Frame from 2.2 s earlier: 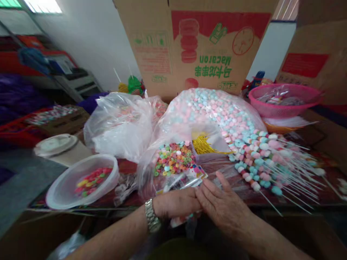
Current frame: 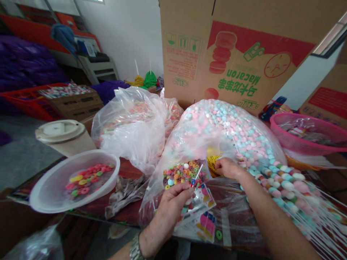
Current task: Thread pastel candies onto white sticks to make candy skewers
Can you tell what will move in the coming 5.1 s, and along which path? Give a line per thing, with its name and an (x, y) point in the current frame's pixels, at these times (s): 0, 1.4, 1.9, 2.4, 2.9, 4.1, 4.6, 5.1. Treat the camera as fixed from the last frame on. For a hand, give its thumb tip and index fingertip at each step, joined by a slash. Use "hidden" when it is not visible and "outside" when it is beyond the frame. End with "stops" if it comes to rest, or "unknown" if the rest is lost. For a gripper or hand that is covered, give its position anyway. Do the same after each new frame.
wrapped pastel candy skewer: (191, 189) (201, 187) (202, 202) (204, 198) (204, 238) (204, 221) (258, 247) hidden
gold twist tie: hidden (212, 181) (212, 201) (213, 201) (216, 220) (208, 229) outside hidden
left hand: (196, 189)/(194, 194) (206, 190)/(204, 195) (209, 203)/(205, 206) (210, 204)/(206, 206) (220, 229)/(220, 241) (180, 231)/outside outside (196, 193)/(196, 195)
right hand: (212, 167)/(215, 169) (218, 184)/(216, 189) (218, 206)/(215, 212) (222, 211)/(216, 206) (216, 221)/(219, 188) (205, 236)/(200, 258) outside/(247, 250) outside

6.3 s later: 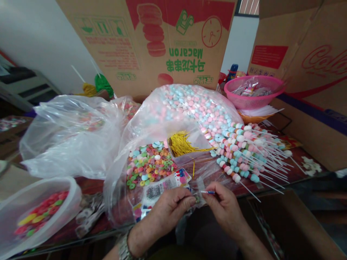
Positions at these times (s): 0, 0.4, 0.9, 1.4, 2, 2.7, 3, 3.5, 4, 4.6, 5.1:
pastel candy skewer: hidden hidden (224, 177) (205, 193) (165, 180) (169, 174) (172, 199) (171, 205) (153, 249) (164, 195) (169, 200)
clear printed candy wrapper: (191, 195) (176, 184) (175, 182) (182, 195) (162, 178) (168, 174) (172, 199) (171, 205) (153, 249) (164, 195) (169, 200)
gold twist tie: (194, 169) (194, 169) (194, 169) (194, 169) (194, 169) (194, 169) (194, 169) (194, 169) (194, 169) (194, 170) (178, 191)
left hand: (194, 199)/(192, 209) (176, 187)/(180, 186) (176, 185)/(181, 182) (183, 190)/(188, 188) (164, 163)/(171, 165) (165, 205)/(165, 200) (175, 205)/(179, 193) (183, 200)/(181, 210) (186, 231)/(182, 235) (169, 192)/(169, 205) (173, 199)/(177, 210)
right hand: (202, 194)/(204, 201) (241, 182)/(242, 184) (246, 192)/(240, 186) (229, 198)/(220, 196) (181, 203)/(174, 208) (190, 200)/(189, 211) (193, 202)/(197, 213) (184, 196)/(186, 206) (186, 225)/(176, 221) (195, 168)/(194, 173) (177, 195)/(168, 181)

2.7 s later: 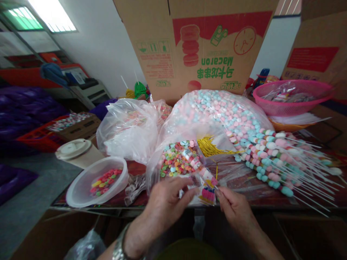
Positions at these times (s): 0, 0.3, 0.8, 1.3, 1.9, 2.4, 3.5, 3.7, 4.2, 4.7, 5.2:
pastel candy skewer: (198, 167) (201, 187) (200, 193) (185, 224) (194, 184) (199, 187) (164, 202) (193, 174) (230, 187) hidden hidden
clear printed candy wrapper: (197, 166) (201, 187) (200, 193) (185, 224) (194, 184) (199, 187) (164, 202) (193, 174) (230, 187) hidden hidden
clear printed candy wrapper: hidden hidden hidden hidden hidden hidden hidden hidden (190, 176) (197, 175) (203, 181)
gold twist tie: (217, 172) (217, 172) (217, 172) (217, 172) (217, 169) (206, 183) hidden hidden (234, 199) hidden hidden
left hand: (198, 189)/(197, 186) (205, 192)/(207, 184) (212, 190)/(209, 199) (213, 217)/(209, 221) (199, 181)/(198, 192) (204, 187)/(206, 197) (139, 166)/(175, 184) (157, 184)/(172, 215) (218, 207)/(212, 211) (196, 169)/(194, 171) (203, 186)/(201, 188)
right hand: (217, 192)/(215, 203) (221, 194)/(223, 206) (212, 188)/(213, 197) (212, 213)/(203, 208) (220, 167)/(218, 171) (206, 185)/(198, 172) (184, 199)/(186, 210) (188, 189)/(189, 201) (234, 203)/(232, 199) (273, 210)/(270, 203) (210, 186)/(207, 187)

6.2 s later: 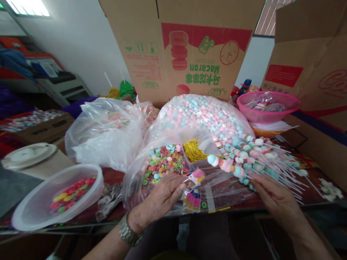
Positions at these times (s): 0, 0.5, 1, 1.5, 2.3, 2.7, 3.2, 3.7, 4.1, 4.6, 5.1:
pastel candy skewer: (228, 167) (228, 182) (220, 194) (203, 193) (171, 197) (175, 192) (178, 194) (176, 188) (178, 171) (173, 209) (169, 223)
clear printed candy wrapper: (187, 182) (186, 191) (190, 194) (182, 183) (164, 188) (167, 184) (165, 179) (171, 185) (177, 172) (171, 212) (167, 224)
left hand: (185, 188)/(193, 185) (184, 195)/(195, 186) (187, 196)/(197, 186) (186, 180)/(169, 156) (164, 162)/(171, 159) (161, 159)/(168, 166) (166, 164)/(173, 160) (180, 170)/(184, 179) (195, 185)/(206, 201) (189, 212)/(192, 210) (190, 211)/(189, 222)
right hand: (253, 183)/(248, 178) (263, 201)/(254, 196) (263, 207)/(254, 203) (225, 211)/(225, 226) (188, 219)/(182, 234) (196, 221)/(188, 211) (195, 217)/(188, 230) (193, 209)/(187, 213) (192, 204)/(185, 206) (210, 197)/(215, 215) (191, 199)/(189, 204)

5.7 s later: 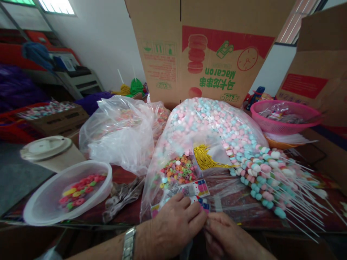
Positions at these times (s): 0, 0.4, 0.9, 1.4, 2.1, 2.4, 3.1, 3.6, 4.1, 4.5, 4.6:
pastel candy skewer: (198, 225) (188, 197) (183, 190) (183, 188) (187, 208) (188, 221) (177, 201) (181, 206) (235, 218) hidden hidden
clear printed candy wrapper: (198, 225) (188, 197) (183, 190) (183, 188) (187, 208) (182, 229) (177, 201) (181, 206) (235, 218) hidden hidden
clear printed candy wrapper: hidden hidden hidden hidden hidden hidden hidden hidden (190, 196) (193, 189) (194, 192)
gold twist tie: hidden hidden hidden (209, 147) (196, 198) (196, 210) (171, 223) (181, 216) hidden hidden hidden
left hand: (198, 229)/(204, 224) (192, 198)/(194, 207) (188, 191)/(189, 199) (187, 190)/(188, 195) (196, 203)/(194, 217) (197, 211)/(193, 223) unknown
right hand: (203, 218)/(206, 250) (209, 157)/(211, 159) (210, 157)/(211, 155) (213, 150)/(213, 155) (198, 201)/(193, 176) (198, 210)/(195, 197) (181, 229)/(177, 230) (183, 222)/(183, 236) (233, 226)/(232, 213) unknown

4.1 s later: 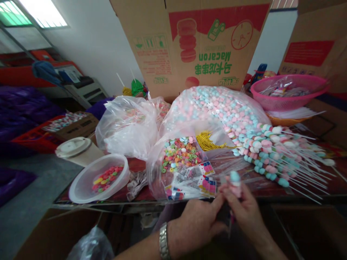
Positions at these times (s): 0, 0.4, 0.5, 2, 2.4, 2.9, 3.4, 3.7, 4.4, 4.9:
pastel candy skewer: hidden hidden hidden (238, 168) (243, 170) (225, 183) (195, 176) (191, 172) (185, 159) (190, 156)
clear printed candy wrapper: (194, 173) (197, 168) (198, 170) (200, 168) (202, 174) (207, 182) (184, 161) (187, 167) (184, 159) (190, 156)
left hand: (218, 208)/(220, 196) (193, 174)/(192, 174) (194, 174)/(192, 175) (197, 175)/(203, 174) (201, 179)/(206, 180) (212, 179)/(215, 172) (189, 150)/(193, 149) (190, 155)/(195, 158) (198, 162)/(198, 173) (189, 180)/(191, 166)

